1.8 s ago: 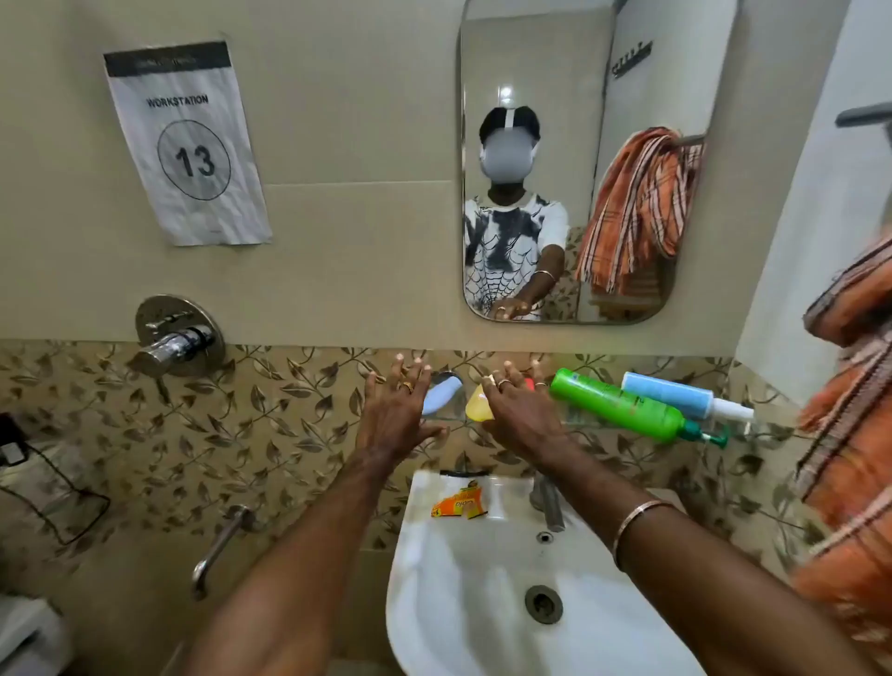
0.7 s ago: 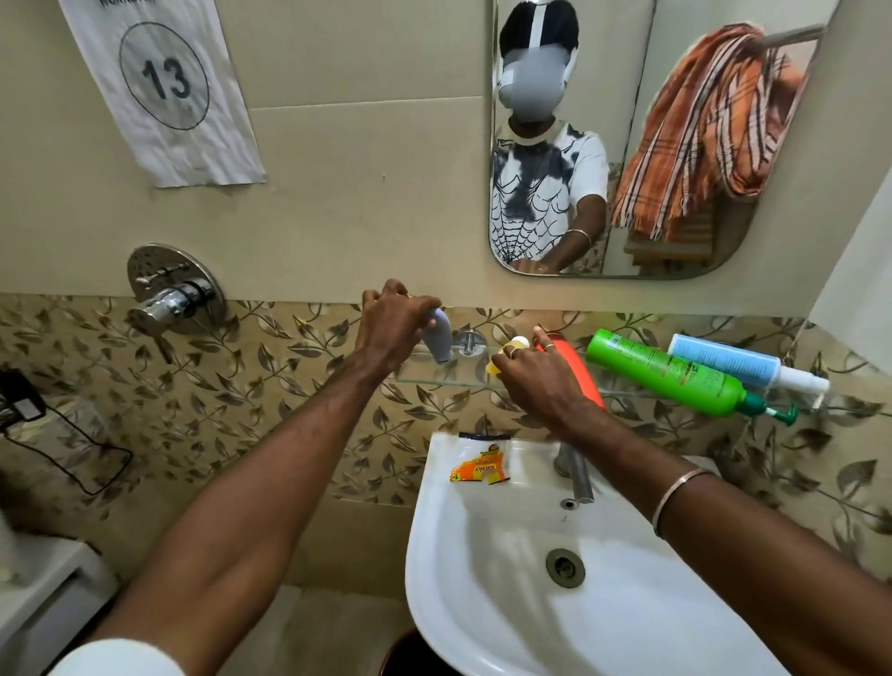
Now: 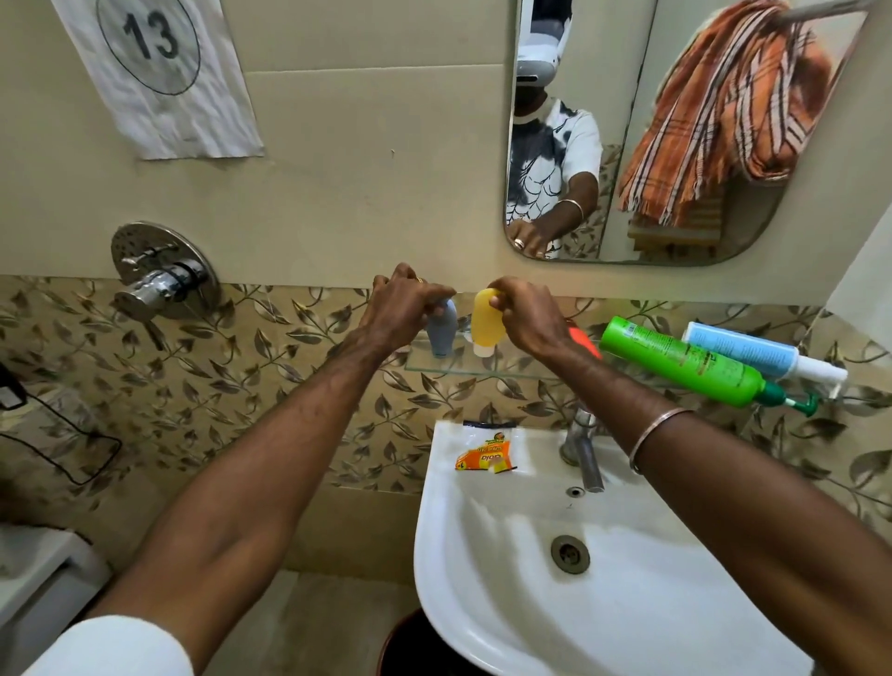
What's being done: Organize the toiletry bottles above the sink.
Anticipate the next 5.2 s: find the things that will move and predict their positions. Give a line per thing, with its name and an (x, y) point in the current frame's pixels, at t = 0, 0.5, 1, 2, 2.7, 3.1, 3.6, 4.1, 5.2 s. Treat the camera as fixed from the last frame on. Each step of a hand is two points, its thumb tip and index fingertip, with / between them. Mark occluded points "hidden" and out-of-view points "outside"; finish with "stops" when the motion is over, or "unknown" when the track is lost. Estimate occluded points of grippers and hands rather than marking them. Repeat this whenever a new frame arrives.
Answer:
red shampoo bottle: (583, 343) (583, 343) (583, 343) (599, 349) (537, 308) stops
green pump bottle: (690, 362) (690, 362) (690, 362) (690, 362) (690, 362) (690, 362) (669, 352) (657, 340) (610, 298)
light blue pump bottle: (754, 354) (754, 354) (754, 354) (754, 354) (754, 354) (754, 354) (754, 354) (754, 354) (737, 319)
left hand: (427, 307)/(451, 281) (441, 312)/(445, 277) (593, 387)/(577, 320) (592, 365)/(604, 328) (540, 270)/(554, 245) (555, 269)/(558, 234) (709, 418)/(745, 350) (710, 378)/(739, 340) (609, 259)/(614, 239)
right hand: (499, 299)/(493, 295) (485, 304)/(479, 293) (577, 275)/(577, 263) (792, 422)/(779, 372) (784, 412)/(787, 382) (785, 412)/(785, 383) (789, 409)/(796, 385) (864, 350)/(849, 338) (758, 297)/(789, 295)

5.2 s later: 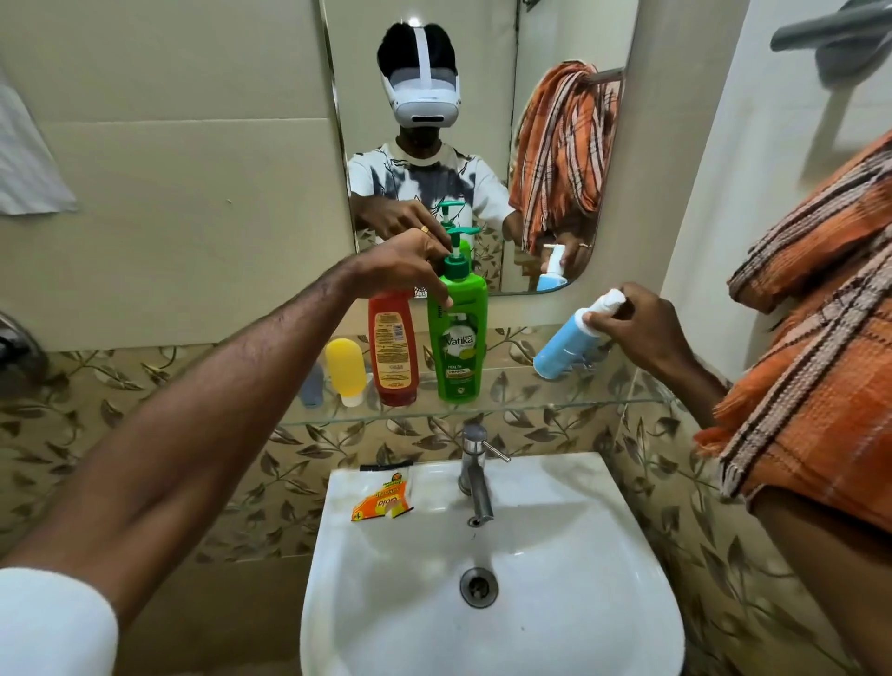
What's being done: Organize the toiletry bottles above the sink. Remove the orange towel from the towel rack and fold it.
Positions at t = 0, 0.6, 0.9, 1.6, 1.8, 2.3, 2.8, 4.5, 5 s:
light blue pump bottle: (573, 340) (519, 346) (518, 348) (510, 351) stops
left hand: (449, 296)/(455, 276) (443, 298)/(450, 279) (444, 296)/(452, 278) (444, 296)/(452, 275) (435, 299)/(440, 260) (434, 241)/(439, 183) outside/(782, 223) unknown
right hand: (586, 319)/(610, 314) (504, 304)/(522, 292) (501, 306)/(521, 291) (492, 311)/(513, 298) (495, 323)/(520, 291) (512, 344)/(548, 303) outside unknown

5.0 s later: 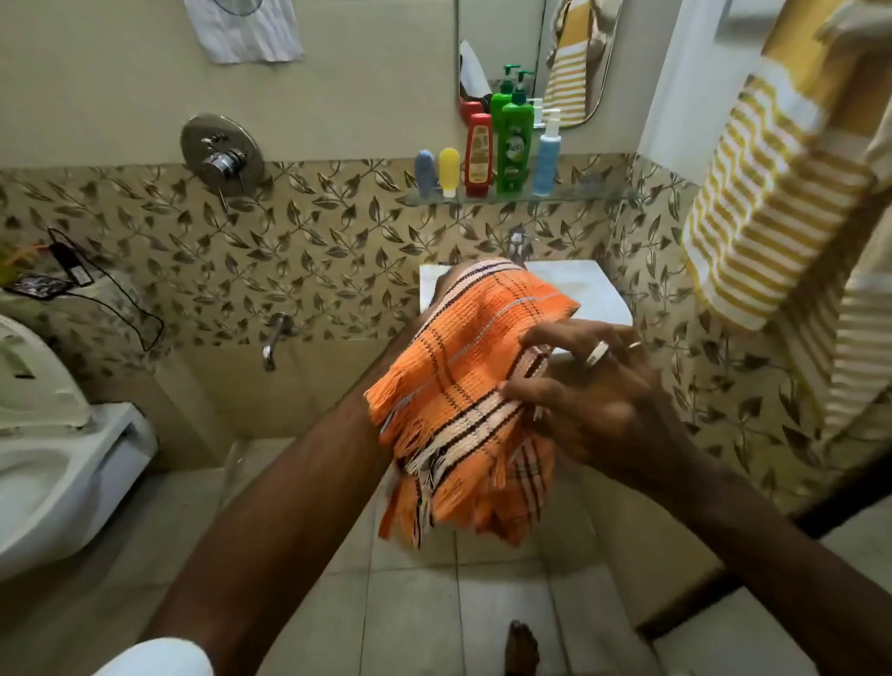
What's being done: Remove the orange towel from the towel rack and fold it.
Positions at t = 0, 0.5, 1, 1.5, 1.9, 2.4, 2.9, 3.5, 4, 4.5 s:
orange plaid towel: hidden (532, 463) (560, 529) (539, 494) (564, 537) (574, 556) (553, 558) (561, 589) (553, 624) (528, 604)

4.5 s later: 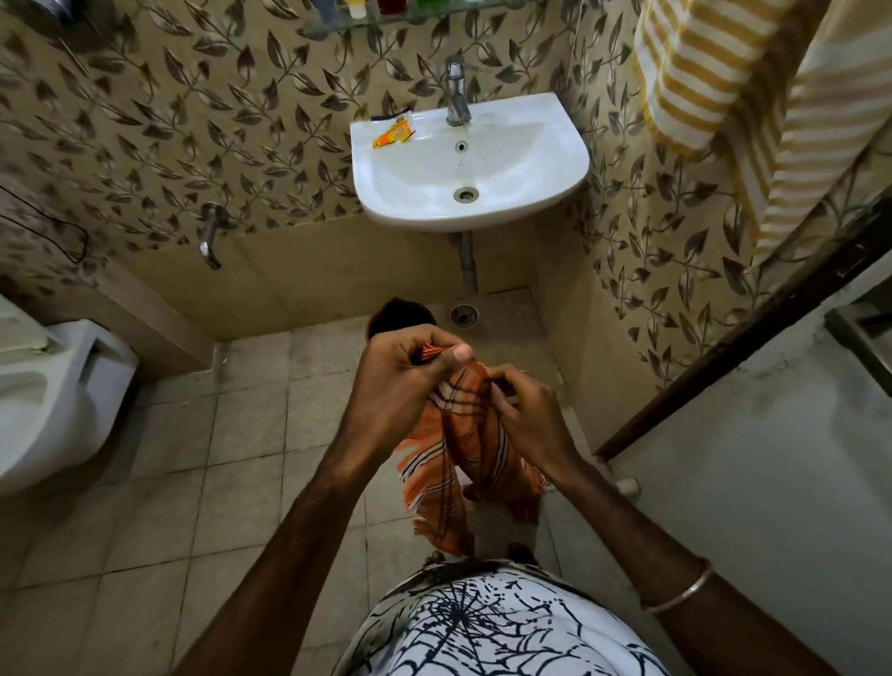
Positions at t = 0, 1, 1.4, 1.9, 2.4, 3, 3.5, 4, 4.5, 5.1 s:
orange plaid towel: (464, 449) (458, 443) (458, 460) (475, 459) (462, 469) (460, 464) (463, 476) (457, 464) (459, 474) (457, 454)
left hand: (462, 346)/(471, 355) (454, 376)/(455, 372) (487, 425)/(479, 353) (473, 381)/(479, 375) (469, 429)/(467, 355) (461, 389)/(456, 381) (473, 428)/(483, 387) (453, 384)/(452, 372) (478, 408)/(480, 385) (438, 383)/(429, 348)
right hand: (486, 383)/(479, 382) (508, 393)/(500, 397) (475, 397)/(473, 402) (484, 409)/(488, 413) (468, 406)/(467, 411) (477, 439)/(484, 439) (469, 413)/(466, 410) (481, 424)/(490, 422) (471, 402)/(467, 396) (494, 408)/(495, 410)

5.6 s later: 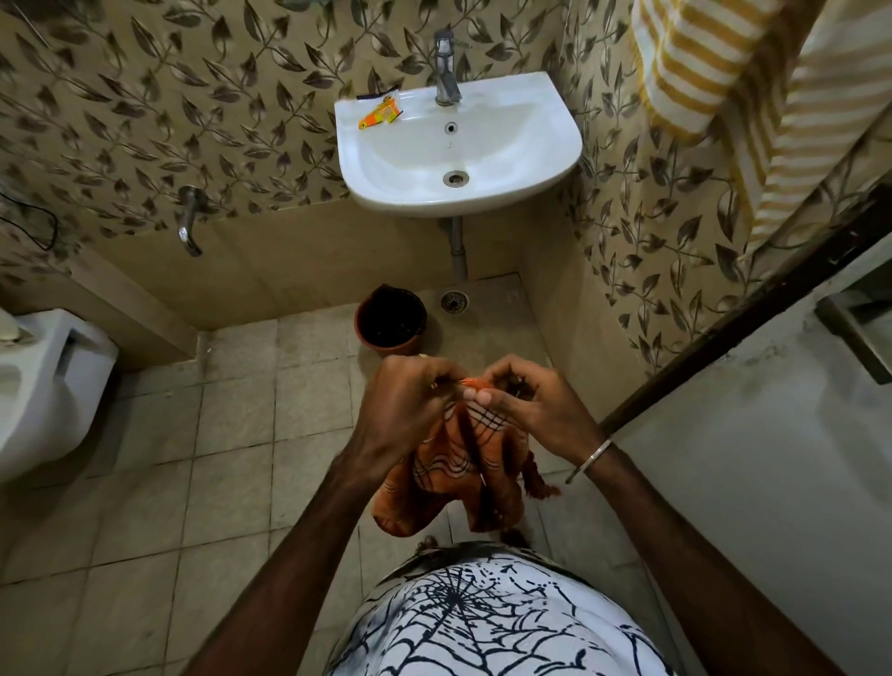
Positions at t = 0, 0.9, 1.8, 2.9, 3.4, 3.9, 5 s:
left hand: (462, 385)/(467, 378) (472, 403)/(482, 387) (469, 405)/(480, 387) (464, 399)/(471, 391) (471, 416)/(476, 366) (470, 400)/(473, 391) (460, 396)/(467, 388)
right hand: (475, 395)/(483, 391) (481, 405)/(479, 403) (477, 405)/(473, 399) (487, 414)/(490, 418) (496, 411)/(494, 415) (502, 415)/(504, 414) (521, 417)/(519, 413)

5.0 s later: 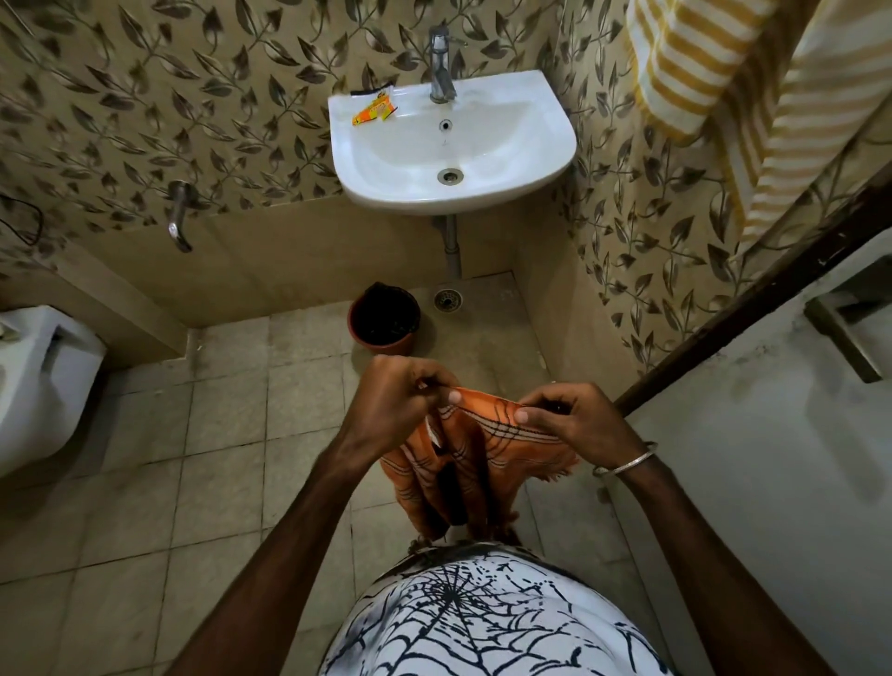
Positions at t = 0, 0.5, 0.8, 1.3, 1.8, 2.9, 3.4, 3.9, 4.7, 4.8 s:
orange plaid towel: (467, 457) (472, 478) (464, 459) (450, 464) (445, 474) (479, 472) (464, 466) (461, 463) (466, 439) (466, 438)
left hand: (455, 394)/(462, 386) (490, 420)/(500, 404) (459, 401)/(462, 390) (442, 352)/(428, 348) (445, 342)/(431, 360) (475, 397)/(473, 364) (470, 387)/(473, 360) (447, 370)/(461, 355) (423, 344)/(430, 337) (421, 342)/(426, 335)
right hand: (516, 415)/(514, 411) (493, 418)/(489, 410) (520, 417)/(515, 410) (529, 424)/(517, 414) (489, 424)/(486, 415) (478, 392)/(489, 400) (495, 385)/(481, 382) (477, 388)/(476, 396) (481, 400)/(485, 397) (489, 387)/(486, 396)

